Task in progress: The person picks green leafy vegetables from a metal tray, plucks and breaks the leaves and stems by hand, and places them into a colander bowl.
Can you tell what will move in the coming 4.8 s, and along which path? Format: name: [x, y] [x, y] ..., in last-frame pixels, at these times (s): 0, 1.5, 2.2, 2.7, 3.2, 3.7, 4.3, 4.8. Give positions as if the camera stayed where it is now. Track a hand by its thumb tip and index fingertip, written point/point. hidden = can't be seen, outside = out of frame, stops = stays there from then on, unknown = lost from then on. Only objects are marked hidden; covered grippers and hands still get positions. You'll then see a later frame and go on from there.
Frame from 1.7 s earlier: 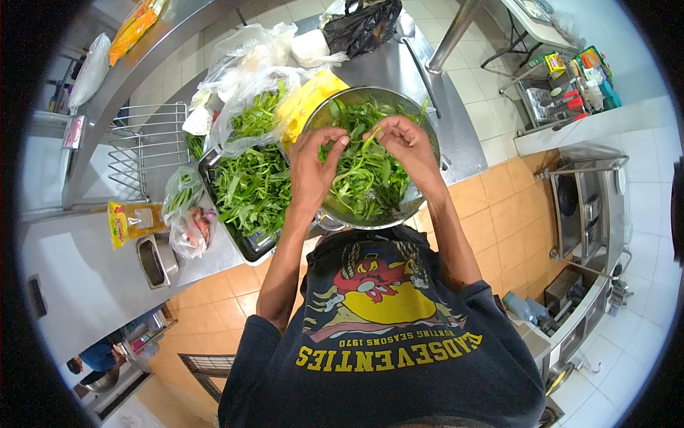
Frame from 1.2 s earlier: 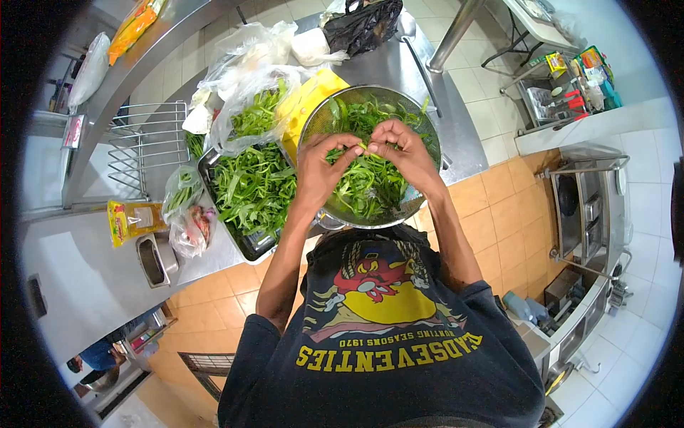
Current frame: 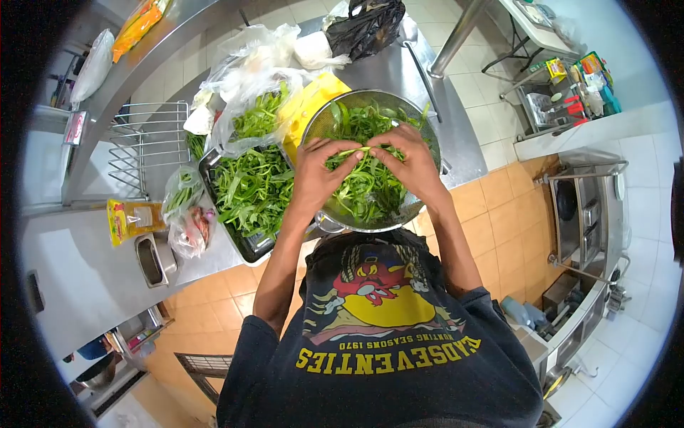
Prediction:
thin green vegetable stem: [364, 150] [384, 143] [374, 140] [364, 140] [370, 149] [369, 151] [393, 128] [388, 132]
left hand: [360, 158]/[356, 147] [241, 183]/[234, 173] [354, 141]/[354, 134] [344, 141]/[346, 136] [362, 156]/[361, 145] [364, 156]/[361, 148] [266, 161]/[270, 156] [308, 159]/[305, 145]
right hand: [375, 151]/[374, 143] [392, 146]/[384, 133] [393, 143]/[392, 131] [381, 150]/[376, 138] [380, 154]/[377, 144] [376, 153]/[377, 146] [397, 136]/[394, 126] [396, 133]/[394, 126]

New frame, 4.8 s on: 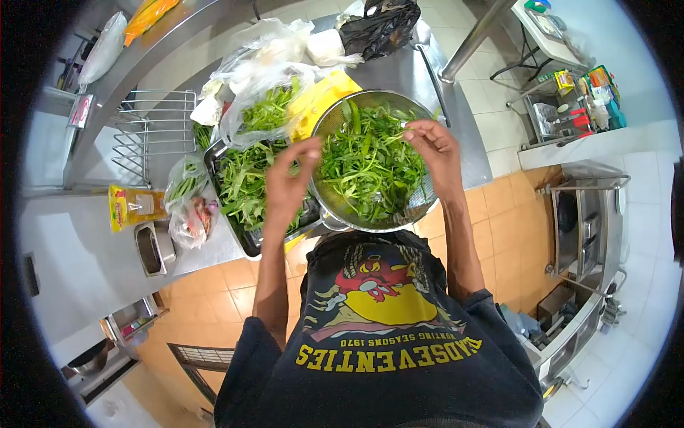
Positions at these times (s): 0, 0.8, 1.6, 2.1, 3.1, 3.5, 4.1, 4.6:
thin green vegetable stem: [400, 134] [383, 148] [373, 147] hidden hidden hidden hidden hidden
leafy green vegetable sprig: hidden hidden hidden hidden [364, 152] [376, 134] [352, 106] [381, 129]
left hand: [318, 156]/[316, 141] [379, 158]/[377, 142] [367, 157]/[366, 145] [249, 160]/[246, 156] [336, 165]/[337, 152] [366, 155]/[361, 138] [324, 116]/[321, 109] [376, 154]/[373, 142]
right hand: [408, 135]/[406, 128] [392, 151]/[386, 140] [384, 149]/[385, 141] [389, 149]/[387, 130] [377, 166]/[376, 150] [394, 144]/[391, 129] [409, 161]/[407, 140] [392, 149]/[390, 145]

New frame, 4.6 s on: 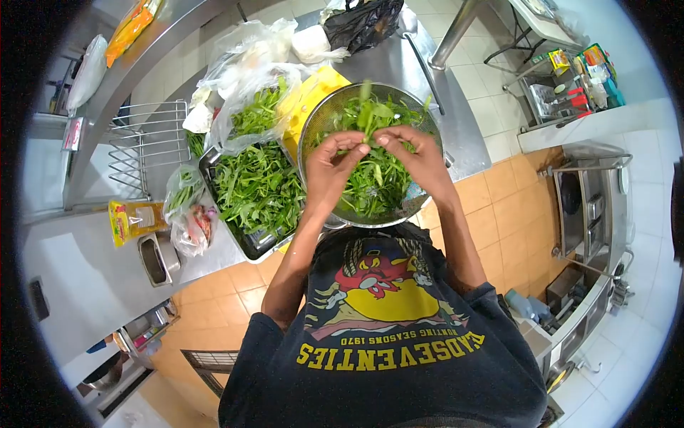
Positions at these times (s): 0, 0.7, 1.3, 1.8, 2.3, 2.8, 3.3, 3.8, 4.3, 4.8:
leafy green vegetable sprig: [369, 123] [380, 134] [377, 134] [379, 136] [397, 126] [399, 128] [397, 129] [397, 122] [390, 127] [396, 122]
left hand: [365, 149]/[362, 137] [354, 139]/[351, 132] [371, 154]/[367, 138] [372, 154]/[370, 144] [282, 125]/[282, 122] [256, 109]/[253, 100] [366, 147]/[365, 136] [315, 134]/[317, 128] [367, 141]/[365, 132] [338, 143]/[339, 139]
right hand: [382, 142]/[379, 139] [391, 134]/[383, 132] [387, 134]/[380, 133] [389, 132]/[384, 131] [416, 119]/[409, 119] [413, 123]/[408, 124] [416, 119]/[409, 122] [425, 117]/[417, 117] [414, 120]/[405, 122] [426, 118]/[421, 117]

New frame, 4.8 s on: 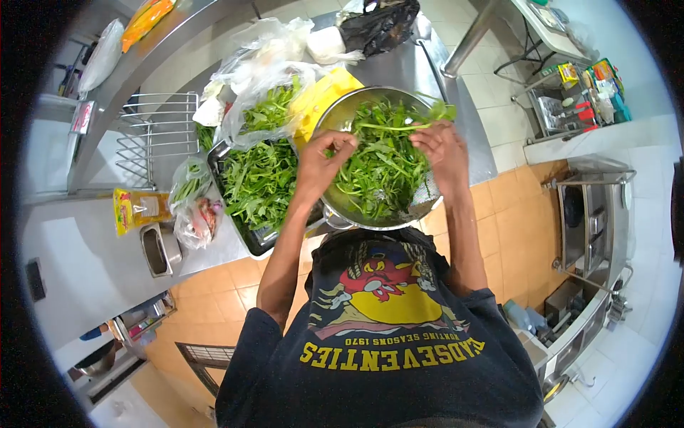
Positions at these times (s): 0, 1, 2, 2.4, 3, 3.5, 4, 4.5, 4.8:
leafy green vegetable sprig: [408, 127] [411, 125] [385, 132] [387, 134] [391, 141] [380, 138] [385, 132] [386, 129] [391, 124]
left hand: [350, 145]/[351, 141] [327, 119]/[323, 107] [349, 133]/[356, 126] [342, 134]/[343, 124] [379, 147]/[372, 132] [374, 139]/[355, 121] [333, 120]/[317, 116] [269, 112]/[261, 97] [271, 109]/[264, 100]
right hand: [437, 125]/[433, 124] [421, 134]/[414, 128] [410, 136]/[406, 126] [411, 139]/[412, 128] [403, 149]/[405, 135] [392, 152]/[396, 142] [398, 144]/[402, 140] [407, 140]/[408, 136] [414, 138]/[414, 131]

